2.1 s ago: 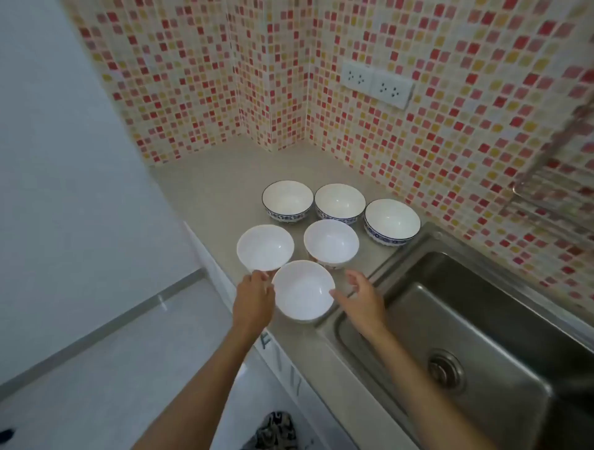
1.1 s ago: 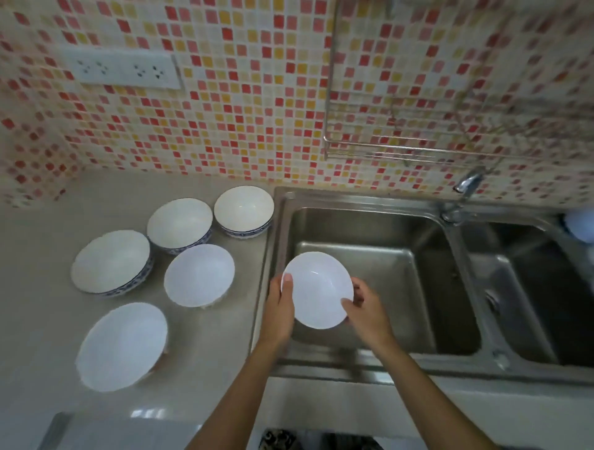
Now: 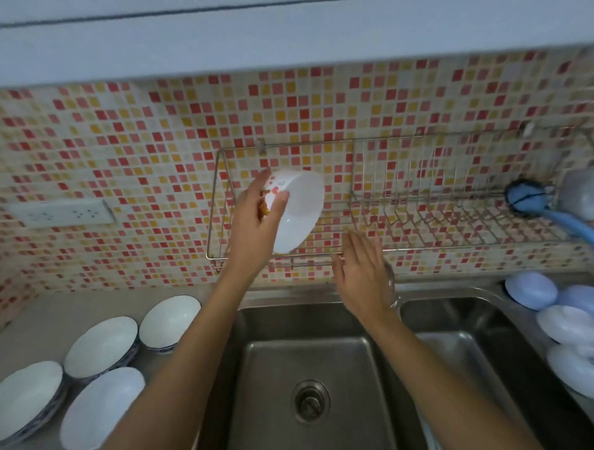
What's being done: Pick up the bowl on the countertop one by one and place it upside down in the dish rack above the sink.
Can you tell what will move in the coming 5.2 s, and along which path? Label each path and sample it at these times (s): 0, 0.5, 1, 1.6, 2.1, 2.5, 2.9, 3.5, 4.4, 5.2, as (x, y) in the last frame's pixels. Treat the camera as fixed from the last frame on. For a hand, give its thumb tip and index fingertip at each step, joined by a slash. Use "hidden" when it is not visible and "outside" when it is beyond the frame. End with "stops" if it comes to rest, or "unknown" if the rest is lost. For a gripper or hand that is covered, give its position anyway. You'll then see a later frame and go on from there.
white bowl with colourful print: (295, 210) (318, 219) (323, 222) (329, 220) stops
white bowl with colourful print: outside outside outside outside outside outside outside (75, 403) (244, 244) (267, 225)
left hand: (288, 191)/(272, 167) (333, 242)/(325, 202) (321, 227)/(320, 206) (317, 232)/(310, 216) (208, 358)/(187, 334) outside outside outside/(35, 386) (193, 225)/(208, 215) (287, 241)/(283, 210)
right hand: (336, 255)/(346, 237) (339, 253)/(348, 232) (340, 253)/(348, 232) (338, 258)/(345, 236) (256, 368)/(260, 339) outside outside (90, 425)/(100, 408) (323, 258)/(328, 241) (322, 256)/(326, 239)

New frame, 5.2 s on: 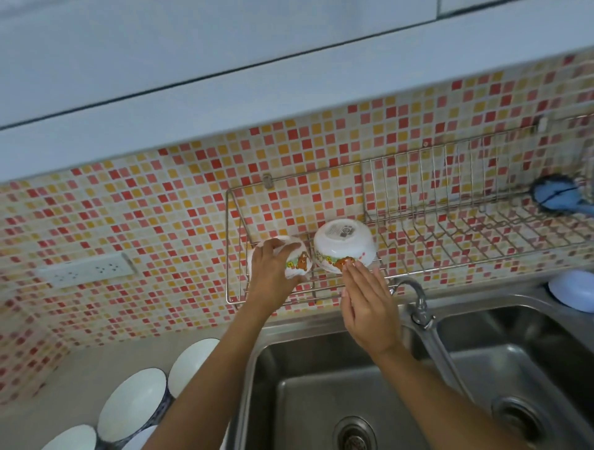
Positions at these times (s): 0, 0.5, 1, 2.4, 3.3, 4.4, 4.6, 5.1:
white bowl with colourful print: (139, 440) (139, 440) (139, 440) (139, 440) (187, 422) (333, 215) (338, 223) (351, 238)
left hand: (306, 274)/(297, 242) (297, 271)/(292, 250) (303, 271)/(291, 246) (155, 440)/(131, 418) (162, 424)/(166, 412) (343, 226)/(317, 193) (354, 248)/(338, 206) (359, 261)/(355, 222)
right hand: (345, 287)/(346, 268) (346, 287)/(347, 267) (346, 285)/(347, 267) (196, 436)/(217, 392) (214, 428)/(216, 401) (372, 268)/(380, 257) stops

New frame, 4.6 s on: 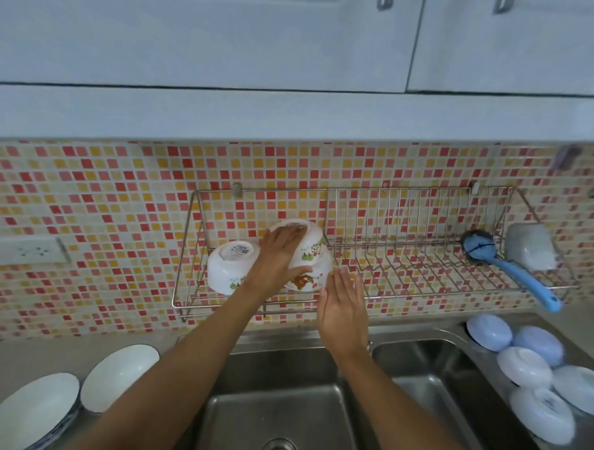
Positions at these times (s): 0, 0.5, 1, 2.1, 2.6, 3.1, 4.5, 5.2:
white bowl with colourful print: (299, 242) (308, 258) (307, 261) (306, 266) stops
blue-patterned ceramic bowl: (35, 412) (35, 412) (35, 412) (35, 412) (35, 412) outside (196, 309) (232, 226)
left hand: (310, 268)/(302, 226) (312, 281)/(315, 243) (320, 267)/(311, 237) (210, 355)/(202, 318) outside outside (128, 295)/(155, 288) (230, 225)/(206, 197)
right hand: (322, 290)/(332, 279) (326, 290)/(334, 277) (325, 289)/(333, 278) (240, 394)/(256, 357) outside outside (267, 296)/(268, 290) (271, 290)/(283, 269)

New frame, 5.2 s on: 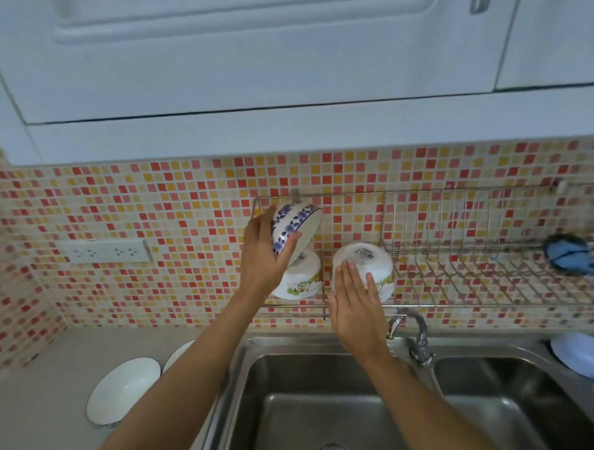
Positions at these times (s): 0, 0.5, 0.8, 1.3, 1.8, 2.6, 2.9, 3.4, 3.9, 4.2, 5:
blue-patterned ceramic bowl: (295, 230) (299, 249) (296, 262) (292, 267) (287, 272) stops
blue-patterned ceramic bowl: (178, 355) (178, 355) (178, 355) (178, 355) (178, 355) (178, 355) (178, 355) (178, 355) (194, 365) (198, 361) (293, 308)
left hand: (296, 230)/(273, 204) (318, 269)/(305, 235) (317, 281)/(309, 246) (313, 289)/(313, 256) (296, 278)/(290, 257) (268, 354)/(260, 317) (180, 401)/(175, 373) (174, 359)/(168, 338) (180, 354)/(180, 347) (174, 339)/(188, 344) (244, 281)/(267, 279)
right hand: (332, 293)/(341, 273) (337, 291)/(348, 273) (336, 292)/(349, 275) (336, 293)/(349, 275) (336, 295)/(356, 270) (314, 362)/(334, 327) (243, 419)/(262, 384) (192, 379)/(220, 370) (221, 388)/(224, 377) (228, 375)/(230, 369) (361, 299)/(392, 271)

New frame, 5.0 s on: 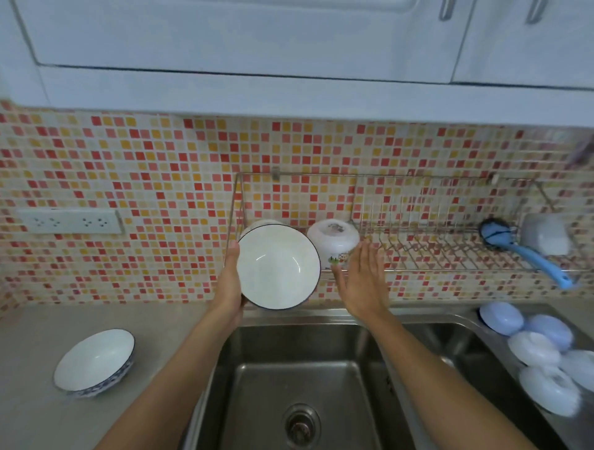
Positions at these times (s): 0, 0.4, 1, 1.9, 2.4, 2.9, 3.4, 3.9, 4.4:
blue-patterned ceramic bowl: (278, 266) (313, 208) (339, 205) (339, 235) (335, 242) (331, 242) stops
left hand: (233, 243)/(253, 243) (285, 179)/(284, 178) (351, 215)/(342, 185) (351, 244)/(349, 219) (343, 261)/(338, 213) (328, 262)/(339, 225) (327, 248)/(328, 219) (297, 252)/(280, 228) (289, 255)/(267, 231)

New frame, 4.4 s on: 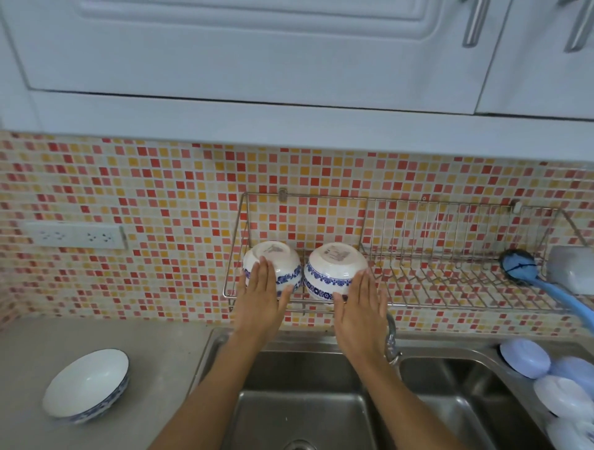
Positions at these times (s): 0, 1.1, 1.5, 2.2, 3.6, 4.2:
blue-patterned ceramic bowl: (87, 385) (87, 385) (92, 383) (139, 320) (274, 241) (271, 256)
left hand: (290, 286)/(269, 257) (52, 393)/(27, 397) (48, 400)/(61, 387) (73, 310)/(111, 295) (295, 256)/(291, 234) (294, 278)/(294, 255)
right hand: (338, 291)/(359, 273) (100, 384)/(135, 382) (113, 397)/(120, 392) (233, 283)/(240, 271) (313, 287)/(357, 264) (314, 288)/(356, 264)

